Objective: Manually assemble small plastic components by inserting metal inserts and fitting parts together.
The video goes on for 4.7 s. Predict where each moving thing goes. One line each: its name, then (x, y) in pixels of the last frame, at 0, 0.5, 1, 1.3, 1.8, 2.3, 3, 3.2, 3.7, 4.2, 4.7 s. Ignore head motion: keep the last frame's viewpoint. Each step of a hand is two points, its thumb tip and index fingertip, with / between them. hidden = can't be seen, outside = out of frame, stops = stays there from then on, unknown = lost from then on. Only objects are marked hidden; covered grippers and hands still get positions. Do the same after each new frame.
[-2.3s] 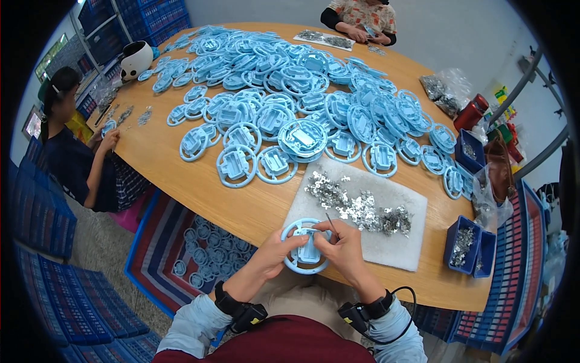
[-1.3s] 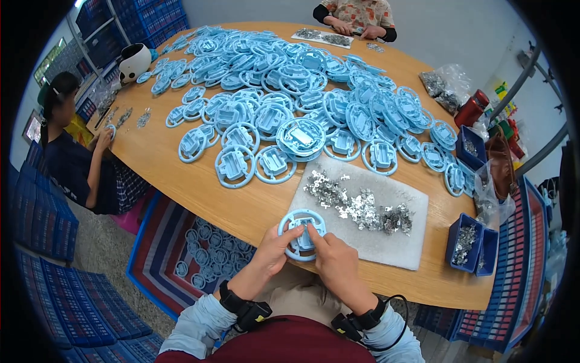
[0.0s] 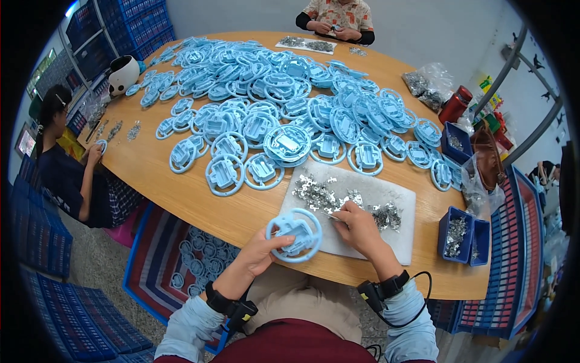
light blue plastic wheel-shaped part: (294, 236) (297, 235) (295, 238) (297, 239) (297, 237) (297, 238) (298, 236) (297, 235) (300, 244) (315, 257) (325, 261)
thin metal pick tool: (334, 218) (314, 219) (287, 227) (283, 232) (293, 234) (290, 240) (306, 231) (311, 229) (323, 222) (354, 230) (381, 237)
left hand: (295, 240)/(296, 229) (293, 231)/(293, 224) (295, 234)/(293, 226) (295, 237)/(293, 226) (294, 234)/(294, 222) (294, 232)/(294, 224) (292, 229)/(292, 223) (292, 229)/(290, 222) (290, 230)/(298, 228) (313, 244)/(318, 242) (331, 242)/(332, 239)
right hand: (338, 223)/(336, 215) (313, 219)/(307, 214) (307, 231)/(303, 224) (306, 234)/(298, 224) (312, 234)/(306, 226) (306, 239)/(301, 226) (316, 249)/(308, 226) (310, 247)/(305, 225) (318, 231)/(315, 220) (339, 253)/(334, 241) (379, 238)/(381, 236)

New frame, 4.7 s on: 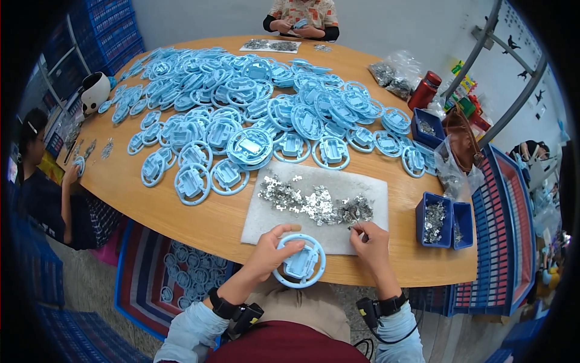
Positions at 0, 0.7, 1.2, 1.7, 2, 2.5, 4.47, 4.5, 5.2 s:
light blue plastic wheel-shaped part: (299, 260) (294, 253) (286, 255) (282, 258) (274, 259) (208, 273) hidden hidden hidden
light blue plastic wheel-shaped part: (192, 183) (192, 183) (192, 183) (192, 183) (192, 183) (192, 183) (244, 242) stops
thin metal pick tool: (355, 231) (313, 233) (285, 244) (301, 239) (300, 226) (212, 230) (299, 221) (298, 221) (287, 220)
small metal insert: hidden (306, 239) (296, 240) (287, 242) hidden hidden hidden hidden hidden
left hand: (302, 241)/(304, 237) (294, 234)/(296, 229) (288, 235)/(287, 227) (279, 238)/(279, 229) (266, 238)/(271, 232) (196, 262)/(202, 257) (236, 240)/(239, 227) (236, 240)/(239, 227) (244, 241)/(247, 229)
right hand: (353, 232)/(355, 230) (311, 245)/(313, 240) (298, 252)/(298, 246) (300, 249)/(300, 234) (283, 248)/(284, 235) (216, 240)/(216, 224) (299, 223)/(298, 220) (299, 228)/(298, 224) (299, 226)/(294, 219)

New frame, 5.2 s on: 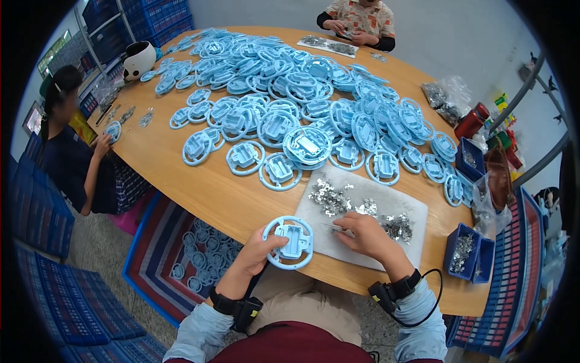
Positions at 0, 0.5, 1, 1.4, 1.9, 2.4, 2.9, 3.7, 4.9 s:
light blue plastic wheel-shaped part: (288, 242) (288, 241) (302, 243) (310, 249) (309, 254) (309, 252) (307, 248) (309, 251) (309, 241)
thin metal pick tool: (332, 226) (350, 220) (336, 231) (328, 243) (324, 248) (323, 234) (330, 235) (342, 237) (327, 229)
small metal insert: hidden (335, 233) (322, 228) (317, 233) hidden hidden hidden hidden hidden
left hand: (287, 240)/(291, 228) (286, 239)/(291, 225) (301, 239)/(304, 228) (309, 244)/(312, 233) (314, 240)/(316, 237) (314, 247)/(315, 240) (310, 243)/(312, 237) (301, 248)/(309, 239) (308, 238)/(309, 230)
right hand: (342, 234)/(339, 226) (349, 233)/(352, 233) (331, 232)/(331, 227) (323, 243)/(324, 235) (324, 250)/(322, 240) (324, 244)/(324, 228) (325, 265)/(317, 241) (329, 250)/(328, 233) (321, 227)/(323, 225)

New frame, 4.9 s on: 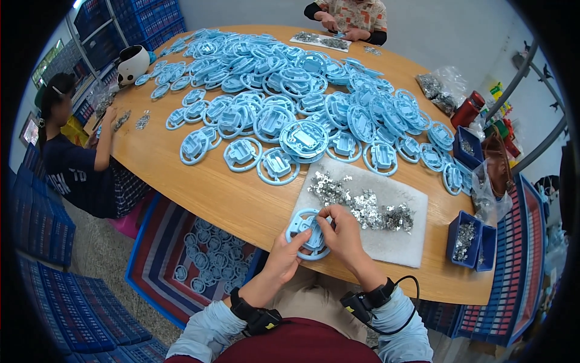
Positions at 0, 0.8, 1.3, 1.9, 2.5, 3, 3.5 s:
light blue plastic wheel-shaped part: (310, 234) (311, 236) (310, 236) (312, 235) (312, 234) (318, 244) (367, 218)
thin metal pick tool: (327, 221) (323, 223) (315, 220) hidden hidden hidden hidden
left hand: (309, 231)/(309, 223) (306, 226)/(306, 221) (303, 226)/(306, 221) (304, 226)/(308, 219) (305, 231)/(309, 218) (324, 226)/(326, 222) (346, 222)/(343, 182)
right hand: (321, 220)/(323, 218) (322, 225)/(319, 219) (317, 232)/(311, 221) (332, 251)/(321, 226) (337, 246)/(334, 226) (330, 243)/(330, 225) (373, 218)/(348, 228)

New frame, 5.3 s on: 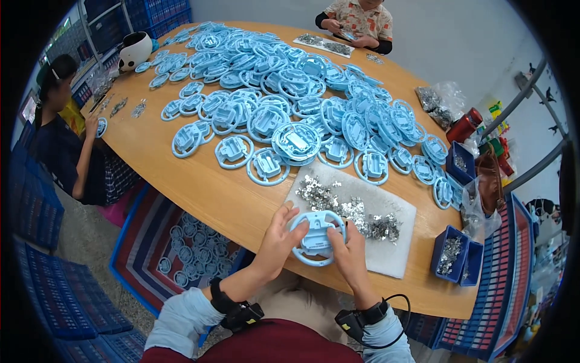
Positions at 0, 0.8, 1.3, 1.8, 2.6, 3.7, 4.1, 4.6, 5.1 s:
light blue plastic wheel-shaped part: (318, 238) (305, 242) (336, 249) (336, 242) (324, 249) (326, 232) (313, 185) (270, 220) (277, 229)
thin metal pick tool: (345, 231) hidden hidden hidden (356, 259) (377, 255) (384, 253) (332, 220) (333, 215)
left hand: (297, 217)/(297, 208) (297, 218)/(304, 226) (330, 222)/(339, 232) (338, 217)/(341, 227) (322, 221)/(326, 232) (332, 223)/(330, 229) (316, 187)/(306, 184) (258, 209)/(266, 206) (272, 224)/(277, 216)
right hand: (331, 230)/(333, 227) (322, 252)/(313, 237) (359, 242)/(359, 229) (437, 263)/(440, 254) (351, 261)/(351, 255) (348, 254)/(347, 249) (381, 255)/(382, 254) (331, 225)/(333, 221) (328, 215)/(329, 212)

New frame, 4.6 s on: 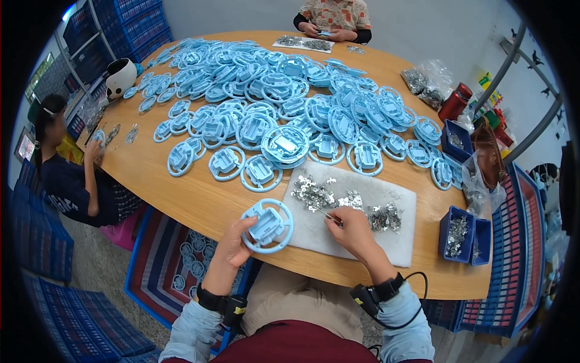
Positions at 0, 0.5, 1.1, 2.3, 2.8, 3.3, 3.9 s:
light blue plastic wheel-shaped part: (267, 225) (276, 233) (305, 235) (314, 248) (309, 248) (310, 246) (312, 243)
thin metal pick tool: (330, 216) (330, 211) (345, 213) (328, 238) (321, 242) (322, 229) (324, 215)
left hand: (254, 216)/(262, 212) (269, 228)/(274, 220) (293, 216)/(305, 216) (311, 226)/(318, 230) (312, 230)/(316, 230) (315, 230)/(318, 230) (313, 230)/(315, 225)
right hand: (330, 221)/(331, 217) (324, 212)/(325, 209) (322, 219)/(322, 217) (328, 241)/(325, 229) (322, 242)/(323, 234) (322, 244)/(321, 236) (324, 234)/(329, 218)

